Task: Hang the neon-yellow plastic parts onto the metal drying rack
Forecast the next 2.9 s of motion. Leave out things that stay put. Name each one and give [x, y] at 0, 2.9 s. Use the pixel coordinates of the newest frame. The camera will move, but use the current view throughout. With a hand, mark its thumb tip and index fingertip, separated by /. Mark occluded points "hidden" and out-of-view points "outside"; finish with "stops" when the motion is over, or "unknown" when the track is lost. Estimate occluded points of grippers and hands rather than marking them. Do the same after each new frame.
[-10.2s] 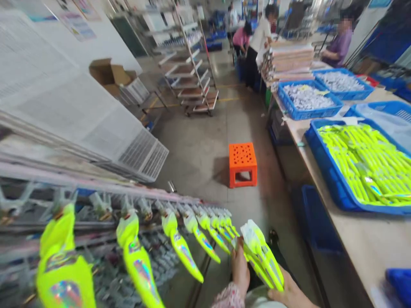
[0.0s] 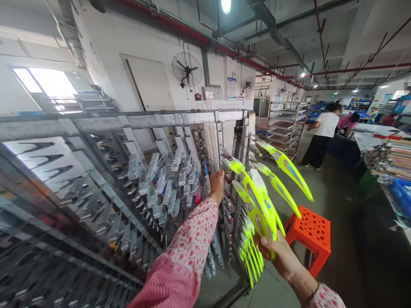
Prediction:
bunch of neon-yellow plastic parts: [260, 210] [258, 222]
left hand: [223, 170]/[222, 177] [227, 184]/[224, 192]

